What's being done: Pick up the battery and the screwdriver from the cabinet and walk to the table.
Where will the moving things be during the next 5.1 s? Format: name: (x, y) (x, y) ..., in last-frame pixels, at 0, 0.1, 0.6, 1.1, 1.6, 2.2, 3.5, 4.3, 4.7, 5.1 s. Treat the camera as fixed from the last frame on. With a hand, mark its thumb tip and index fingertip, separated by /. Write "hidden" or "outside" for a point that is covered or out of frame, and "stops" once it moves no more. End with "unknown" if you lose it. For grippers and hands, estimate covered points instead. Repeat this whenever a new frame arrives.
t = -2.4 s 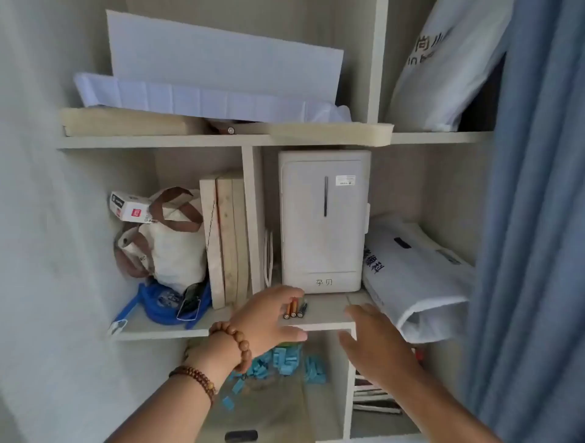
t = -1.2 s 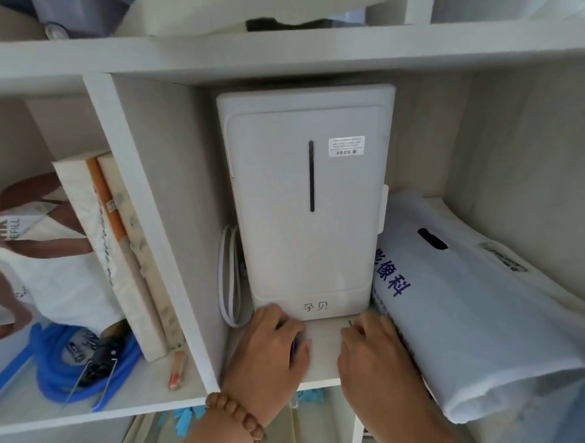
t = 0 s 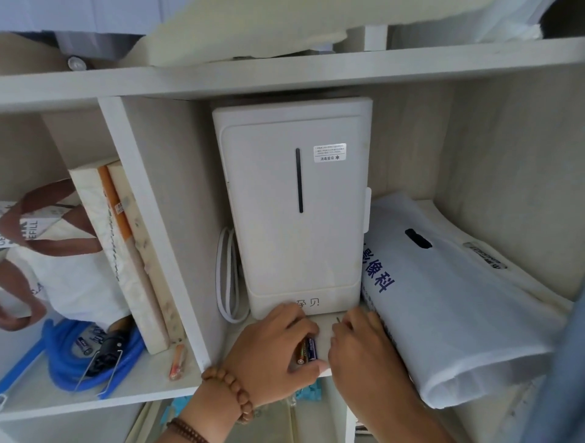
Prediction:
bunch of three batteries: (306, 350) (304, 352) (300, 357) (226, 416) hidden hidden hidden outside outside outside
small black screwdriver: (339, 322) (340, 321) (340, 336) (285, 377) outside hidden hidden outside outside outside
left hand: (329, 365)/(322, 330) (327, 367)/(312, 339) (326, 373)/(306, 342) (262, 437)/(236, 392) unknown
right hand: (353, 358)/(355, 372) (353, 365)/(352, 376) (357, 384)/(361, 371) (268, 379)/(270, 370) outside unknown

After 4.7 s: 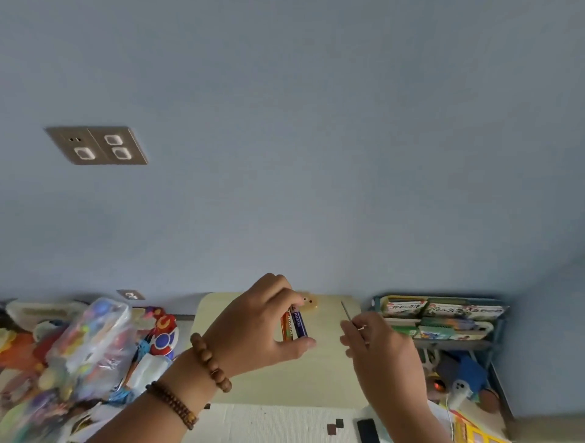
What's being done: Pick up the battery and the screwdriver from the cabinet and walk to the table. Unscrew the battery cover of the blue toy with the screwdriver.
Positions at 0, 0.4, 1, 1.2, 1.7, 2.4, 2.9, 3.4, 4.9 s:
bunch of three batteries: (292, 324) (271, 340) (279, 365) (282, 357) (281, 352) (276, 371) (271, 376) (272, 375) (272, 382)
small black screwdriver: (352, 322) (313, 336) (305, 351) (305, 345) (304, 347) (304, 356) (303, 359) (305, 360) hidden
light blue plastic toy: (277, 302) (277, 302) (277, 302) (277, 302) (277, 302) (277, 302) (277, 302) (277, 302) (299, 348)
left hand: (312, 339)/(297, 310) (286, 351)/(277, 332) (288, 366)/(281, 353) (291, 361)/(284, 349) (286, 362)/(287, 348) (283, 364)/(284, 353) (282, 369)/(280, 356) (278, 368)/(280, 357) (301, 358)/(304, 349)
right hand: (344, 321)/(349, 331) (313, 343)/(313, 347) (304, 352)/(305, 358) (304, 347)/(306, 353) (300, 350)/(305, 350) (304, 358)/(305, 361) (302, 362)/(303, 363) (303, 363)/(303, 364) (294, 373)/(295, 349)

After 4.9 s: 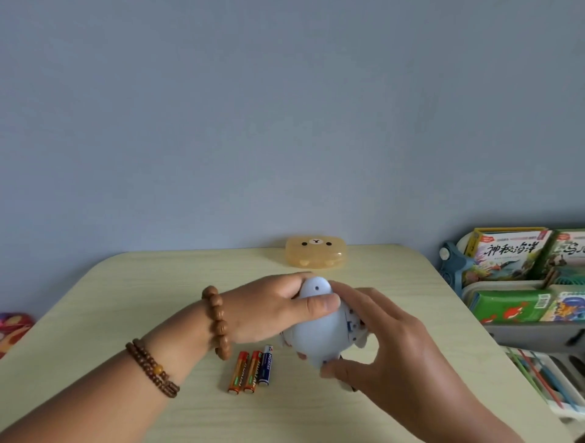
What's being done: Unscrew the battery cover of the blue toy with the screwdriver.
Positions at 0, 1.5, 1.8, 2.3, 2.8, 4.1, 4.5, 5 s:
small black screwdriver: hidden (367, 345) (387, 323) (370, 338) (359, 333) (363, 326) (363, 328) (360, 334)
light blue plastic toy: (322, 324) (306, 355) (311, 357) (313, 358) (314, 359) (319, 360) stops
light blue battery cover: (322, 329) (303, 349) (308, 351) (311, 352) (311, 353) (316, 355) stops
left hand: (344, 301)/(343, 299) (291, 395)/(312, 319) (297, 398)/(315, 321) (300, 398)/(316, 321) (298, 399)/(316, 322) (307, 398)/(321, 320) stops
right hand: (321, 374)/(319, 285) (371, 351)/(374, 360) (396, 323)/(386, 328) (378, 334)/(368, 342) (369, 322)/(366, 336) (350, 318)/(359, 318) (352, 319)/(362, 321) (341, 318)/(369, 324)

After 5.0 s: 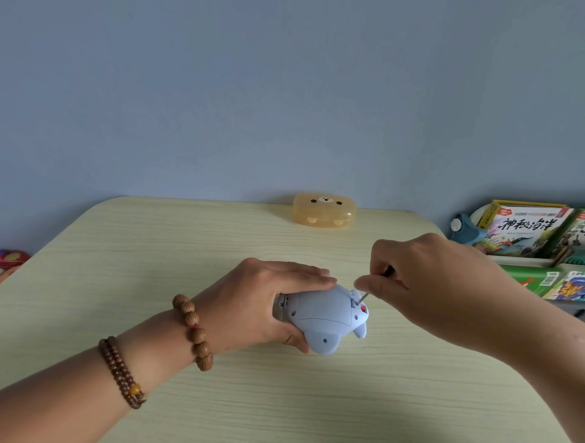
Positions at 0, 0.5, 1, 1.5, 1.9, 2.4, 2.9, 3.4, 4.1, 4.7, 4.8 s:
small black screwdriver: (373, 287) (375, 287) (378, 283) (394, 284) (392, 291) (395, 298) hidden hidden hidden hidden hidden
light blue plastic toy: (323, 315) (323, 315) (323, 315) (323, 314) (324, 314) (324, 314) (326, 317) (333, 317) (362, 303) (364, 298) (364, 297)
light blue battery cover: (324, 306) (324, 306) (325, 306) (326, 307) (327, 305) (326, 305) (333, 305) (338, 296) hidden hidden hidden
left hand: (310, 347)/(333, 274) (311, 347)/(332, 274) (311, 347)/(333, 274) (312, 347)/(333, 274) (304, 344)/(333, 276) (304, 346)/(332, 278) (303, 342)/(334, 277) (356, 321)/(345, 284) (382, 296)/(351, 275) (373, 285)/(348, 269) (370, 286)/(350, 270)
right hand: (355, 269)/(382, 278) (354, 267)/(388, 283) (356, 279)/(372, 278) (356, 282)/(375, 285) (390, 286)/(403, 306) (396, 295)/(409, 311) (333, 355)/(336, 276) (331, 359)/(335, 294) (340, 355)/(340, 305) (333, 347)/(346, 307) (333, 346)/(350, 309)

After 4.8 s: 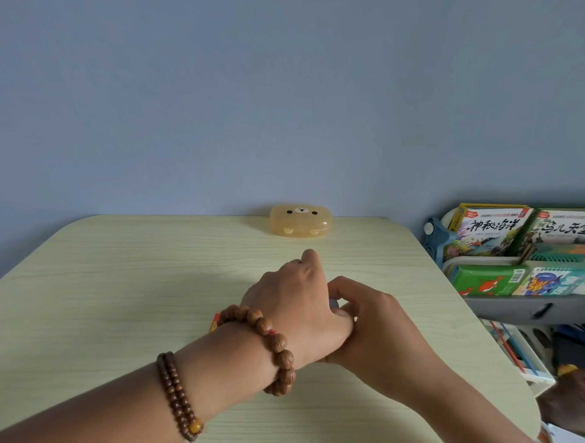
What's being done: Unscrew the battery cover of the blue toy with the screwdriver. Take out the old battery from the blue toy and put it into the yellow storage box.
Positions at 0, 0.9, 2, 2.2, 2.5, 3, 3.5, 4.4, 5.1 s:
light blue plastic toy: (333, 306) (306, 350) (299, 324) (299, 324) (298, 323) (298, 323) (303, 327) (297, 330) (297, 330)
light blue battery cover: hidden hidden (266, 265) (194, 265) (170, 302) (159, 302) stops
yellow bear storage box: (300, 219) (300, 219) (300, 219) (300, 219) (300, 219) (300, 219) (300, 219) (288, 232) (276, 237)
left hand: (340, 294)/(320, 280) (342, 297)/(320, 283) (284, 268)/(270, 256) (218, 254)/(189, 256) (195, 284)/(158, 295) (209, 267)/(166, 253) (306, 369)/(312, 286) (268, 256)/(244, 199) (278, 267)/(269, 214)
right hand: (304, 357)/(318, 319) (299, 360)/(313, 315) (298, 360)/(312, 303) (297, 361)/(311, 303) (294, 363)/(308, 305) (299, 364)/(310, 305) (302, 371)/(308, 309) (282, 242)/(285, 216) (282, 248)/(270, 220)

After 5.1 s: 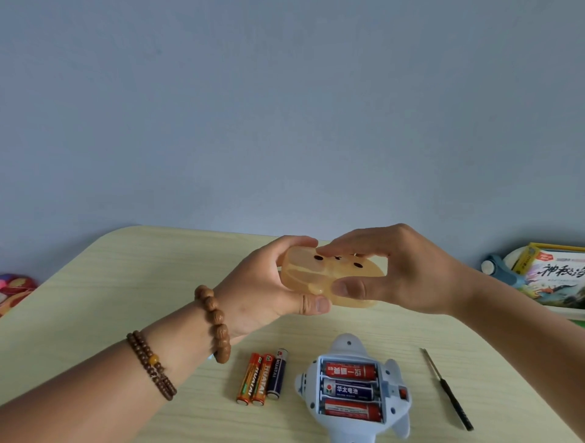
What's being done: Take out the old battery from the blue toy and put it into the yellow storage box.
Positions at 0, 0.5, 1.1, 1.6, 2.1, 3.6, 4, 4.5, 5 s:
light blue plastic toy: (352, 391) (352, 391) (352, 391) (352, 391) (363, 401) (352, 396) (350, 393) stops
yellow bear storage box: (333, 276) (351, 265) (346, 292) (350, 300) stops
red battery: (349, 370) (349, 370) (349, 370) (349, 370) hidden (325, 322) (322, 286) (316, 304) (317, 308)
left hand: (332, 310)/(319, 244) (348, 310)/(315, 253) (319, 314)/(324, 312) (320, 330)/(329, 313) (393, 366)/(377, 345) (340, 297)/(348, 290) (326, 279)/(327, 269) (329, 325)/(326, 296) (333, 332)/(332, 291)
right hand: (335, 286)/(321, 251) (359, 196)/(355, 216) (345, 242)/(344, 254) (353, 233)/(354, 242) outside/(355, 349) outside/(359, 360) outside/(361, 355) outside/(356, 356) outside/(356, 362)

